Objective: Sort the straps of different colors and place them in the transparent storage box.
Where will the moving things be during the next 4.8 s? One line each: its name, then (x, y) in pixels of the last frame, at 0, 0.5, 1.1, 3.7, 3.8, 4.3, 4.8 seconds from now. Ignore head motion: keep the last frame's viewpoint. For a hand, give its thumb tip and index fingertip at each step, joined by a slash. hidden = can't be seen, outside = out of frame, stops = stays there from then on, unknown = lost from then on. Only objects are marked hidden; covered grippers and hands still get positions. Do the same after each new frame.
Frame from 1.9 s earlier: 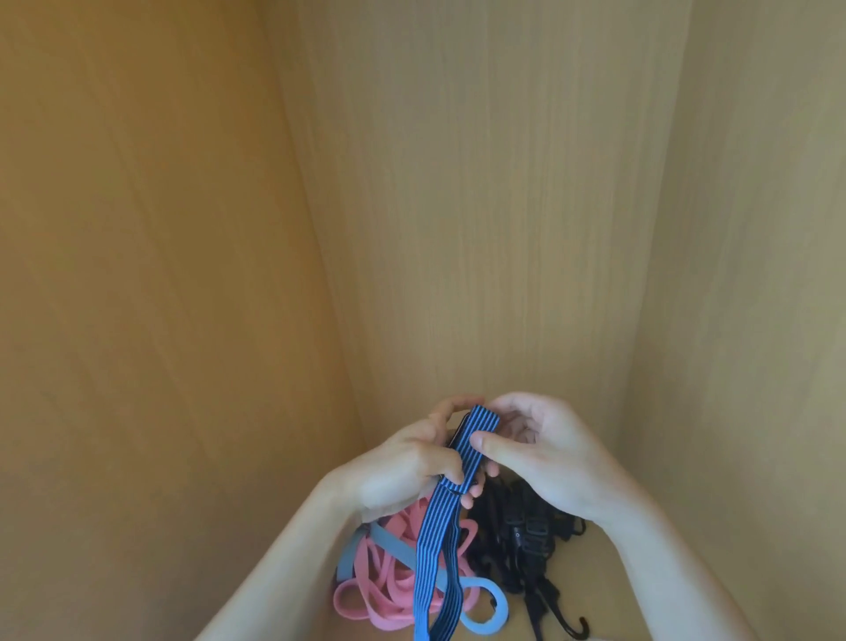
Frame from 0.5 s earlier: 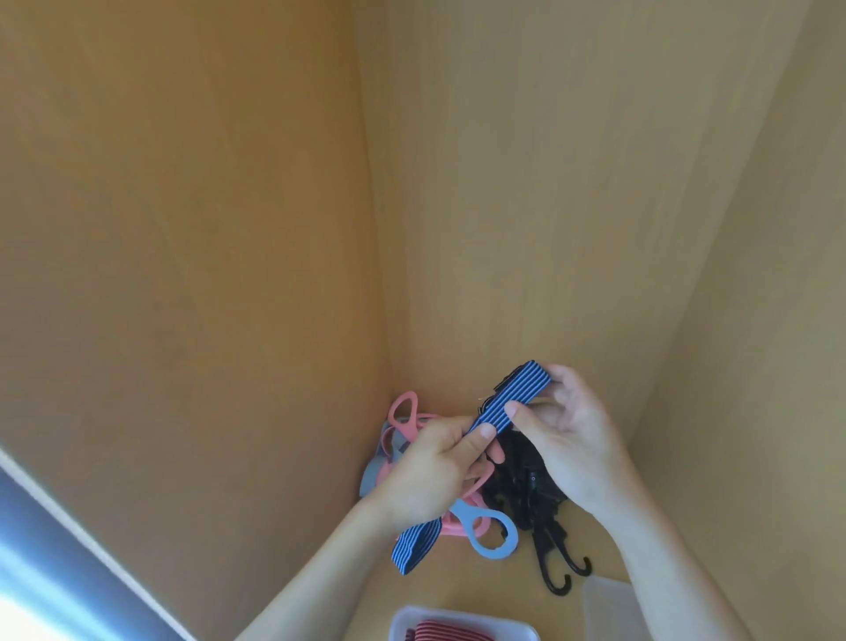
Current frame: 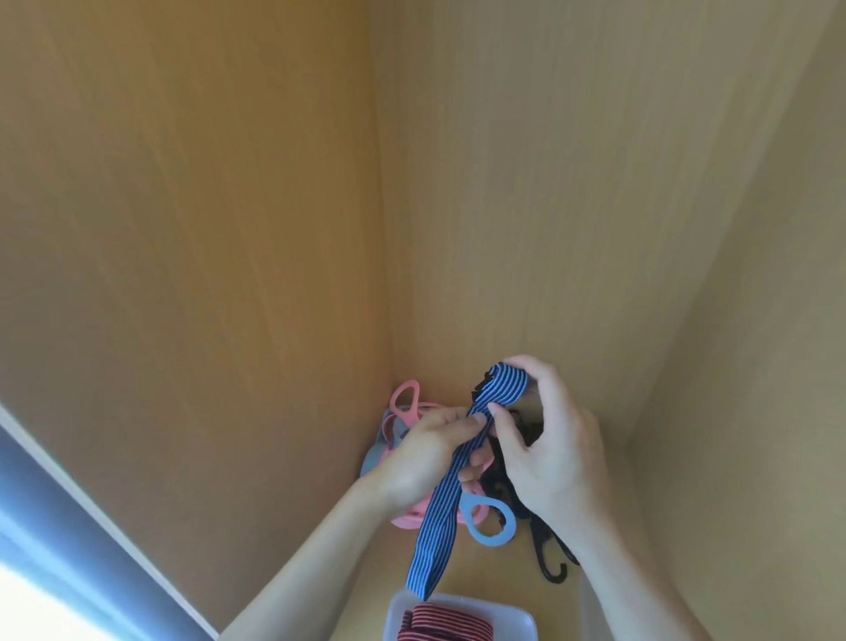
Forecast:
blue striped strap: (465, 447) (456, 467) (471, 469) (489, 480) (492, 493) (509, 633) outside
left hand: (486, 417)/(492, 444) (493, 419)/(496, 439) (492, 466)/(499, 459) (475, 510)/(478, 497) (469, 524)/(472, 510) outside/(471, 629) outside

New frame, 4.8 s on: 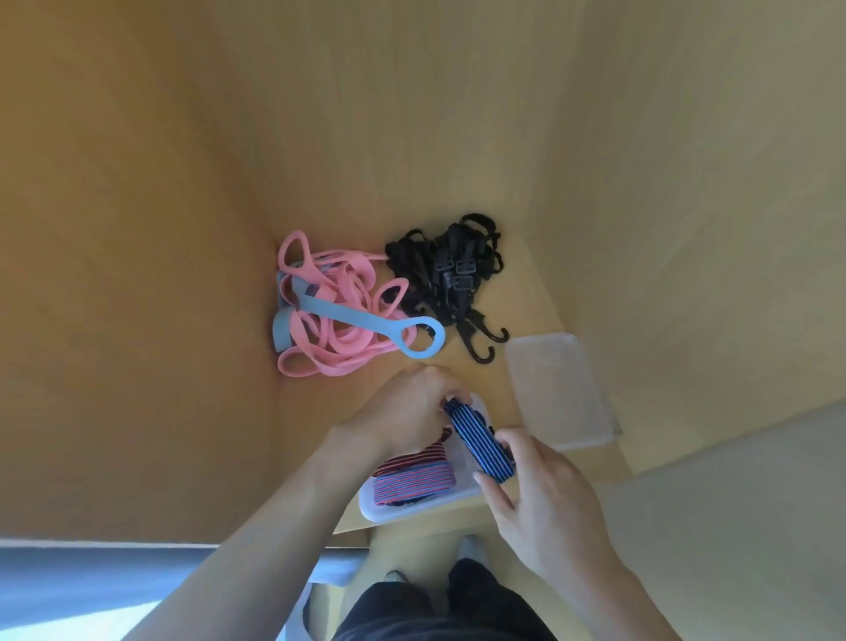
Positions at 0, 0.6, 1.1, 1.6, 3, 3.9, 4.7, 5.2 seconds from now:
blue striped strap: (478, 437) (469, 437) (469, 437) (470, 434) (464, 443) (463, 443) (460, 425) (460, 425)
transparent storage box with striped straps: (426, 469) (426, 469) (426, 469) (426, 469) (426, 469) (434, 453) (424, 432) (424, 419)
left hand: (435, 413)/(466, 406) (428, 404)/(473, 409) (438, 399)/(460, 401) (444, 413)/(469, 402) (470, 415)/(463, 411) (445, 432)/(454, 403) (490, 472)/(461, 395) (491, 461)/(465, 384)
right hand: (475, 480)/(495, 444) (456, 479)/(480, 447) (467, 474)/(478, 439) (467, 467)/(483, 446) (469, 450)/(469, 428) (475, 441)/(470, 424) (518, 410)/(531, 412) (535, 407)/(543, 421)

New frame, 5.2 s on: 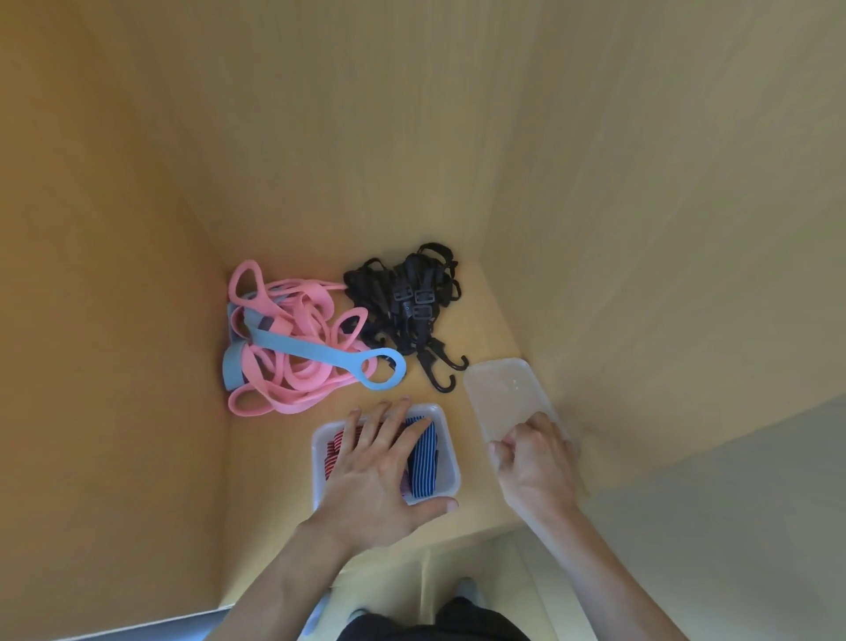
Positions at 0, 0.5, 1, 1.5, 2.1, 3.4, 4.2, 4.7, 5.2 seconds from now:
blue striped strap: (422, 459) (422, 459) (422, 459) (422, 459) (422, 459) (422, 459) (421, 454) (423, 453) (414, 442)
transparent storage box with striped straps: (386, 459) (382, 468) (382, 468) (382, 468) (378, 461) (379, 461) (355, 446) (357, 447) (341, 437)
transparent box lid: (516, 410) (418, 406) (379, 410) (384, 459) (383, 460) (385, 458) (375, 433) (381, 433) (369, 423)
left hand: (455, 499)/(427, 418) (367, 408)/(382, 385) (327, 415)/(307, 412) (338, 446)/(325, 413) (336, 448)/(326, 418) (362, 451)/(358, 405) (338, 464)/(312, 413) (346, 461)/(325, 410) (331, 465)/(309, 399)
right hand: (497, 437)/(505, 450) (453, 451)/(471, 455) (448, 395)/(448, 380) (435, 442)/(436, 407) (435, 445)/(427, 393) (397, 510)/(390, 414) (385, 479)/(400, 424) (386, 479)/(406, 421) (375, 470)/(392, 410)

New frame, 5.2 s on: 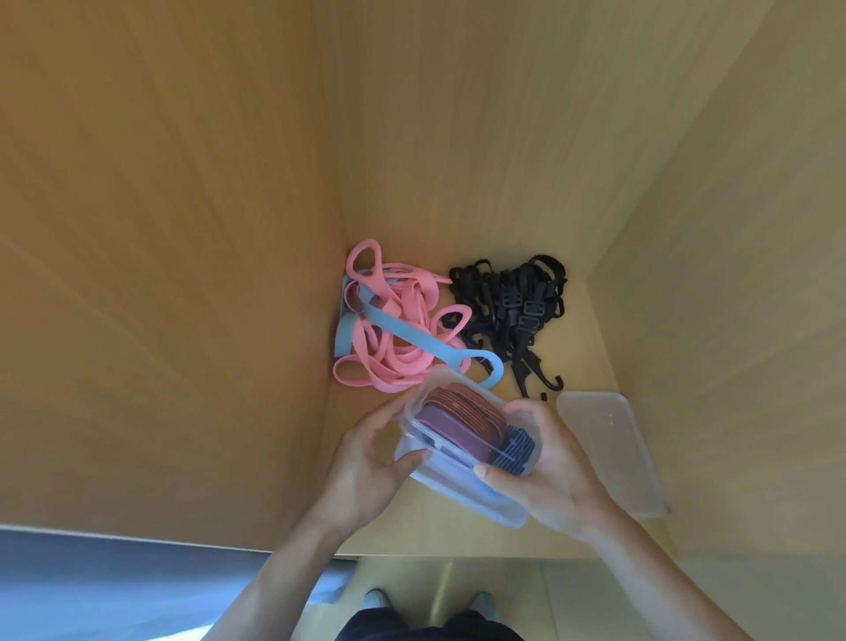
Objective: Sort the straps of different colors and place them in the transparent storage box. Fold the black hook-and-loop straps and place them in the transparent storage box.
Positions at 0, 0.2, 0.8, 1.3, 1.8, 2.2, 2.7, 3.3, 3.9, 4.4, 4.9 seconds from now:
blue striped strap: (514, 452) (514, 444) (515, 445) (561, 437) (649, 449) (645, 437) hidden hidden hidden (580, 320) (580, 320)
transparent storage box with striped straps: (469, 431) (470, 424) (479, 418) (523, 391) (655, 401) (639, 394) (593, 313) (574, 295) (569, 293) (577, 301) (577, 301)
transparent box lid: (473, 422) (473, 413) (482, 405) (527, 377) (657, 391) (637, 393) (592, 312) (573, 295) (570, 292) (577, 300) (577, 300)
empty translucent storage box: (460, 489) (460, 489) (460, 489) (460, 489) (460, 489) (460, 489) (460, 489) (460, 489) (460, 489) (465, 464) (465, 449)
pile of black hooked straps: (508, 308) (508, 308) (508, 308) (508, 308) (516, 296) (495, 297) (480, 310) (498, 307) stops
left hand: (430, 452)/(426, 385) (447, 440)/(425, 376) (454, 436)/(433, 367) (492, 379)/(460, 312) (573, 324)/(592, 308) (557, 334)/(570, 316) (532, 324)/(553, 293) (527, 312)/(545, 279) (454, 418)/(466, 373) (429, 451)/(436, 395) (419, 446)/(421, 393)
right hand: (478, 470)/(500, 415) (478, 463)/(501, 408) (487, 462)/(507, 401) (515, 444)/(533, 343) (631, 427)/(672, 371) (610, 422)/(664, 377) (555, 332)/(616, 307) (545, 301)/(591, 296) (569, 307)/(587, 292) (512, 444)/(501, 417) (499, 409)/(486, 407)

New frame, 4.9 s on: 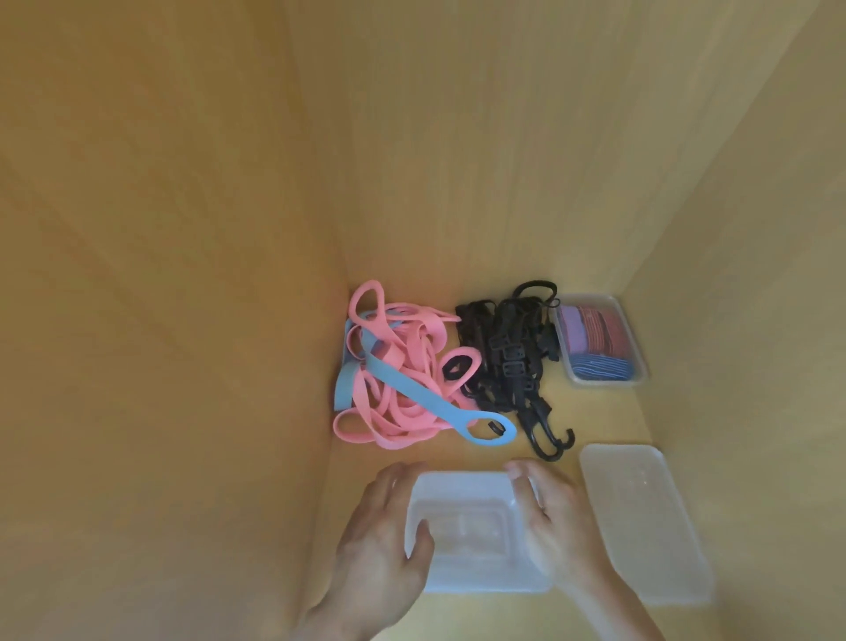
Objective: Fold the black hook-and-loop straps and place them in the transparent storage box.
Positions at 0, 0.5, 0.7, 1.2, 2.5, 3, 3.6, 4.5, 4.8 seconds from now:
empty translucent storage box: (473, 531) (532, 521) stops
light blue rubber strap with loop ends: (416, 393) (428, 393) (432, 387) (411, 350) (400, 337) (389, 377) stops
bunch of pink rubber straps: (400, 370) (400, 370) (400, 370) (426, 364) (413, 365) (421, 363) (426, 387) stops
black strap with hooks and buckle: (512, 354) (512, 354) (512, 354) (512, 354) (514, 350) (531, 309) (606, 250) (668, 192) (656, 183)
left hand: (423, 521)/(424, 459) (446, 472)/(460, 437) (455, 448)/(478, 453) (421, 376)/(437, 360) (449, 393)/(433, 344) (451, 366)/(431, 338) (550, 315)/(517, 262) (596, 300)/(588, 307) (561, 307)/(546, 316)
right hand: (515, 473)/(500, 470) (502, 435)/(504, 446) (482, 438)/(486, 449) (523, 415)/(514, 403) (512, 353)/(526, 351) (544, 275)/(547, 274) (658, 181)/(664, 179) outside outside

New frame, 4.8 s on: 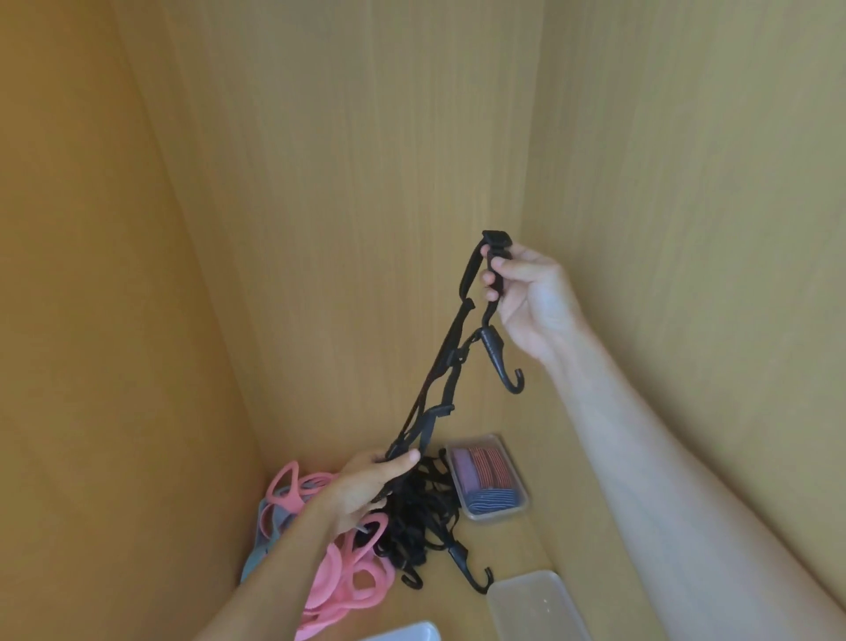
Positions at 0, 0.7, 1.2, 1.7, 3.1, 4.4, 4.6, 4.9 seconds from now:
black strap with hooks and buckle: (446, 363) (425, 401) (395, 380) (391, 375) (386, 465) (443, 464) (449, 457) (445, 454)
left hand: (419, 453)/(419, 463) (338, 365)/(345, 358) (295, 267)/(298, 272) (258, 233)/(264, 231) (352, 294)/(362, 289) (428, 363)/(437, 353) (442, 367)/(441, 354) (457, 359)/(452, 360)
right hand: (487, 273)/(486, 253) (489, 397)/(489, 379) (477, 473)/(479, 465) (470, 469)/(484, 483) (476, 469)/(478, 480) (445, 372)/(443, 403) (429, 378)/(435, 400) (422, 383)/(455, 397)

